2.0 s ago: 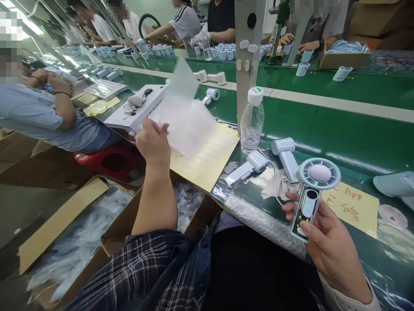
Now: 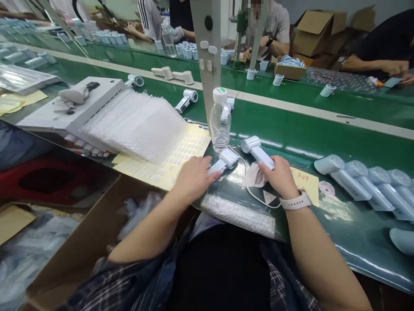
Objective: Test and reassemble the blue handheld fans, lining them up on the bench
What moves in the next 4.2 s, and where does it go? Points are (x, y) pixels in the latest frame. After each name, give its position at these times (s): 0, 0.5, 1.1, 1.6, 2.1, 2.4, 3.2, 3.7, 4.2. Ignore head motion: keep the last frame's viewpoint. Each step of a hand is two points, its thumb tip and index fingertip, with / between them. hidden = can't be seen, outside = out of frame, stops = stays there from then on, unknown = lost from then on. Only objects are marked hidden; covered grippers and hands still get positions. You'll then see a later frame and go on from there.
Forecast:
blue handheld fan: (223, 162) (263, 162) (252, 154) (246, 163) (278, 186) (268, 153) (275, 161) (273, 162) (269, 160)
blue handheld fan: (257, 152) (283, 157) (277, 150) (268, 146) (285, 152) (328, 169) (307, 168) (305, 169) (304, 172)
white charging cable: (247, 183) (247, 195) (247, 208) (248, 210) (242, 152) stops
left hand: (209, 169)/(205, 161) (261, 155)/(267, 167) (230, 145)/(253, 162) (228, 160)/(247, 172) (273, 193)/(275, 176) (266, 158)/(269, 162) (278, 186)/(276, 171) (280, 183)/(272, 170) (277, 177)/(269, 168)
right hand: (259, 164)/(264, 163) (275, 178)/(282, 162) (259, 197)/(257, 200) (264, 189)/(260, 201) (278, 186)/(274, 169) (302, 177)/(295, 169) (292, 186)/(283, 179) (290, 189)/(284, 180) (293, 186)/(287, 181)

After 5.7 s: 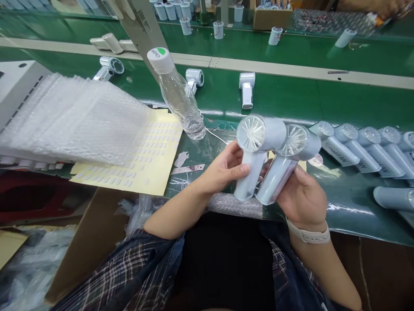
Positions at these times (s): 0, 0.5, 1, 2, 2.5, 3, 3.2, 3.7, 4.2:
blue handheld fan: (254, 154) (251, 154) (263, 156) (258, 192) (254, 186) (249, 178) (295, 195) (376, 200) (366, 207)
blue handheld fan: (289, 159) (294, 166) (296, 164) (304, 201) (304, 188) (304, 177) (304, 172) (405, 203) (393, 208)
blue handheld fan: (246, 88) (246, 88) (246, 88) (246, 88) (246, 88) (246, 88) (246, 88) (246, 88) (265, 77)
left hand: (251, 168)/(251, 152) (251, 158)/(254, 155) (253, 172)/(245, 153) (264, 183)/(273, 177) unknown
right hand: (296, 162)/(279, 159) (307, 162)/(285, 160) (298, 160)/(293, 150) (274, 201)/(293, 177) unknown

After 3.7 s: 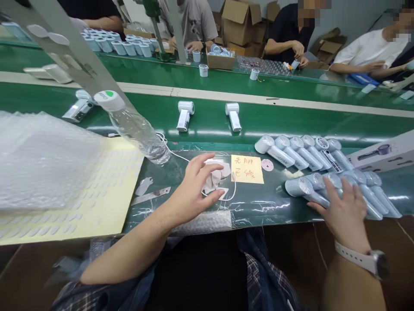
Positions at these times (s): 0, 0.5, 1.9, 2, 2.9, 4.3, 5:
blue handheld fan: (325, 188) (316, 192) stops
blue handheld fan: (233, 115) (227, 111) (173, 168) (169, 169) (157, 172) hidden (209, 164)
blue handheld fan: (184, 115) (184, 115) (200, 154) (195, 154) (190, 156) (251, 156) (243, 165)
white charging cable: (223, 199) (223, 199) (184, 221) (179, 222) (185, 216) (213, 208) (213, 208)
left hand: (224, 189)/(224, 171) (221, 189)/(222, 177) (136, 171)/(185, 171) (132, 173)/(183, 172) (112, 176)/(175, 176) unknown
right hand: (312, 196)/(326, 177) (208, 121)/(214, 119) (195, 207)/(201, 211) (197, 201)/(202, 208) (202, 199)/(204, 210) (241, 173)/(240, 165) (231, 183)/(232, 170)

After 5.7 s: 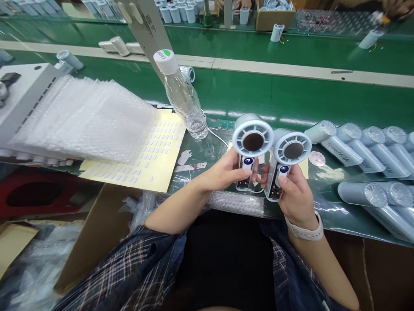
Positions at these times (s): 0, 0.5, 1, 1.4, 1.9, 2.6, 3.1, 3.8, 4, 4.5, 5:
blue handheld fan: (250, 149) (251, 146) (247, 144) (259, 148) (254, 152) (264, 155) (263, 154) (257, 185) (260, 184) (238, 197) (203, 219)
blue handheld fan: (286, 161) (295, 162) (291, 157) (274, 156) (280, 160) (296, 166) (295, 170) hidden hidden hidden hidden
left hand: (256, 170)/(254, 153) (257, 167)/(256, 150) (256, 154)/(244, 144) (248, 159)/(246, 147) (261, 177)/(260, 163) (255, 171)/(265, 155) (260, 172)/(262, 159) (261, 177)/(274, 170) (262, 177)/(273, 169) unknown
right hand: (275, 171)/(273, 158) (282, 170)/(281, 158) (293, 159)/(279, 161) (292, 163)/(278, 158) (300, 159)/(277, 168) (300, 160)/(294, 151) (294, 172)/(295, 157) (273, 199)/(295, 174) (271, 197)/(293, 170) unknown

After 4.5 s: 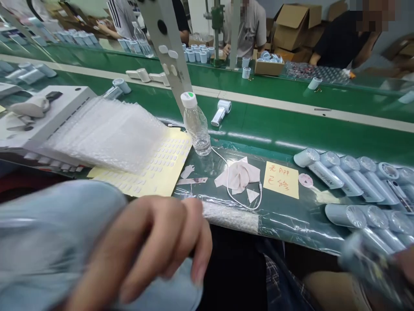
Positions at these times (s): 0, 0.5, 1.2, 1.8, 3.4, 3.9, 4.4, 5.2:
blue handheld fan: (236, 208) (208, 222) (249, 247) (246, 237) hidden hidden (228, 170) (223, 161)
blue handheld fan: (299, 214) hidden (275, 181) (263, 179) (269, 86) (259, 83) (228, 67) (228, 67)
blue handheld fan: (221, 111) (221, 111) (221, 111) (221, 111) (221, 111) (221, 111) (229, 89) (208, 234)

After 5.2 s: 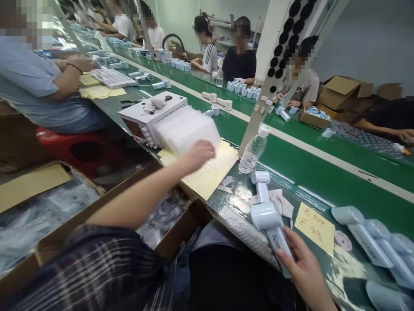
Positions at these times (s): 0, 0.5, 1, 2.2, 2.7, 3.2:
blue handheld fan: (272, 232) (321, 236) (307, 208) hidden hidden hidden
bubble wrap bag: (197, 136) (218, 138) (251, 176) hidden hidden hidden
left hand: (214, 161)/(213, 166) (217, 147)/(218, 149) (273, 192)/(276, 190) (288, 203)/(300, 204) unknown
right hand: (270, 242)/(272, 228) (308, 243)/(302, 233) (288, 225)/(291, 207) unknown

